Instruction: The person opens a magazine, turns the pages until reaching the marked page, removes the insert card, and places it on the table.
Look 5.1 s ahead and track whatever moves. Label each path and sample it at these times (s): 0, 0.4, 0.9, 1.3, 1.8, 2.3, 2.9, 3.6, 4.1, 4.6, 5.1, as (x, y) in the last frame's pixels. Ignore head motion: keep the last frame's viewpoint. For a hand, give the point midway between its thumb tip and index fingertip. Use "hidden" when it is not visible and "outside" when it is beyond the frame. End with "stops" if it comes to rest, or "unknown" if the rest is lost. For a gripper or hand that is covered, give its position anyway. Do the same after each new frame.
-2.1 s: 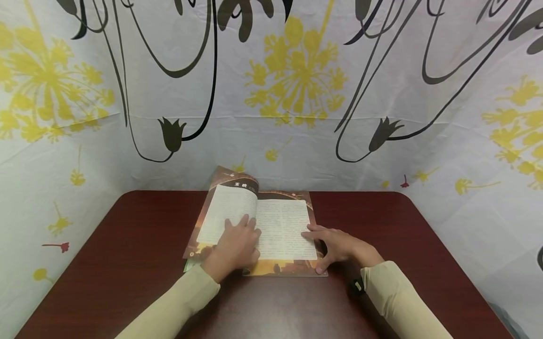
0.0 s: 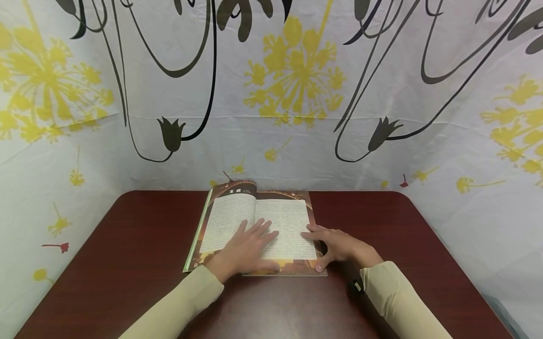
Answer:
left hand: (284, 250) (284, 250) (284, 253) (284, 247) (279, 237) (284, 235) (278, 242) (268, 243) (262, 246) stops
right hand: (313, 251) (314, 250) (311, 246) (311, 238) (321, 223) (317, 237) (314, 253) (314, 253) unknown

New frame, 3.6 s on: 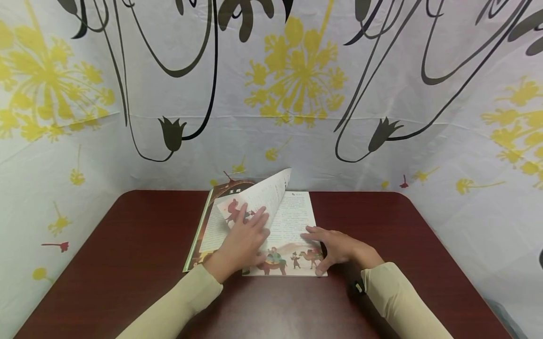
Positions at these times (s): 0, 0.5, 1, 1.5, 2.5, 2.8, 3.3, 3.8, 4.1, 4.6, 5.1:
left hand: (268, 243) (262, 246) (261, 246) (261, 245) (280, 239) (284, 248) (284, 252) (282, 247) (280, 244) (281, 231) (282, 234)

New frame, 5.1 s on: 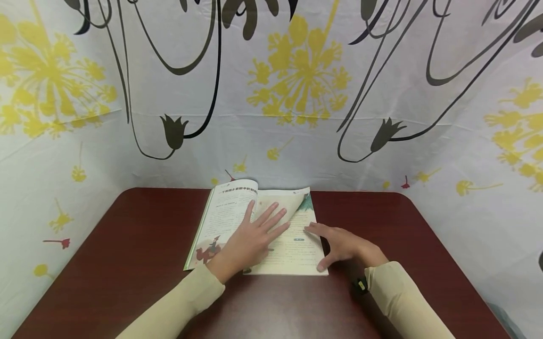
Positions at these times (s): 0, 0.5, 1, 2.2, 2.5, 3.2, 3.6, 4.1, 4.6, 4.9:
left hand: (284, 234) (273, 241) (269, 243) (259, 243) (259, 243) (274, 241) (289, 252) (289, 255) (283, 247) (282, 241)
right hand: (317, 247) (316, 252) (316, 252) (316, 252) (315, 252) (316, 252) (316, 251) (313, 248) (313, 242) (322, 232)

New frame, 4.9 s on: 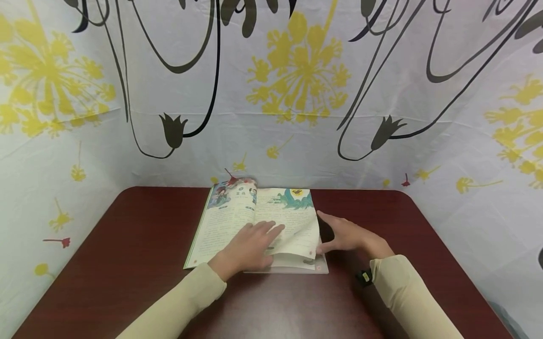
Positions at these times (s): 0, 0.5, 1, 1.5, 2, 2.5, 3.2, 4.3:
left hand: (282, 240) (288, 229) (282, 226) (269, 229) (269, 230) (261, 235) (261, 233) (272, 233)
right hand: (322, 231) (319, 237) (315, 250) stops

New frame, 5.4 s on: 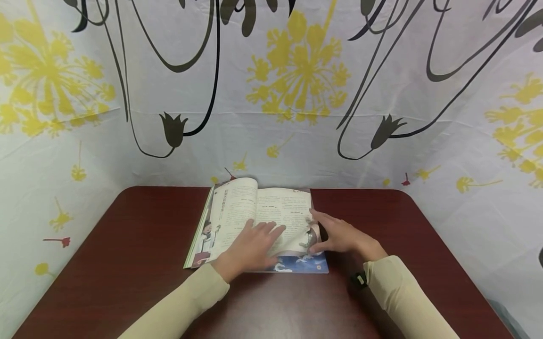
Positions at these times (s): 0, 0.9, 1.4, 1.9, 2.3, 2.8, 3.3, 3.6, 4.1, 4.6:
left hand: (286, 243) (287, 227) (283, 229) (272, 239) (270, 239) (263, 241) (264, 236) (263, 234) (260, 232) (259, 232)
right hand: (315, 230) (314, 245) (314, 250) unknown

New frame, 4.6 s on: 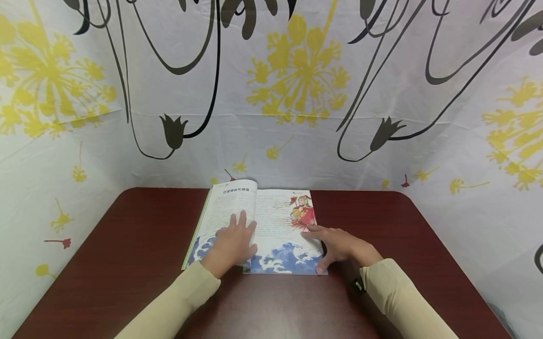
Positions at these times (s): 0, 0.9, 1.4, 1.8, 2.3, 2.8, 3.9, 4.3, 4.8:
left hand: (259, 233) (288, 253) (284, 251) (283, 241) (286, 232) (280, 233) (271, 240) (264, 240) (261, 240)
right hand: (314, 251) (312, 250) (311, 243) (317, 234) (322, 231) (316, 245) (313, 253) stops

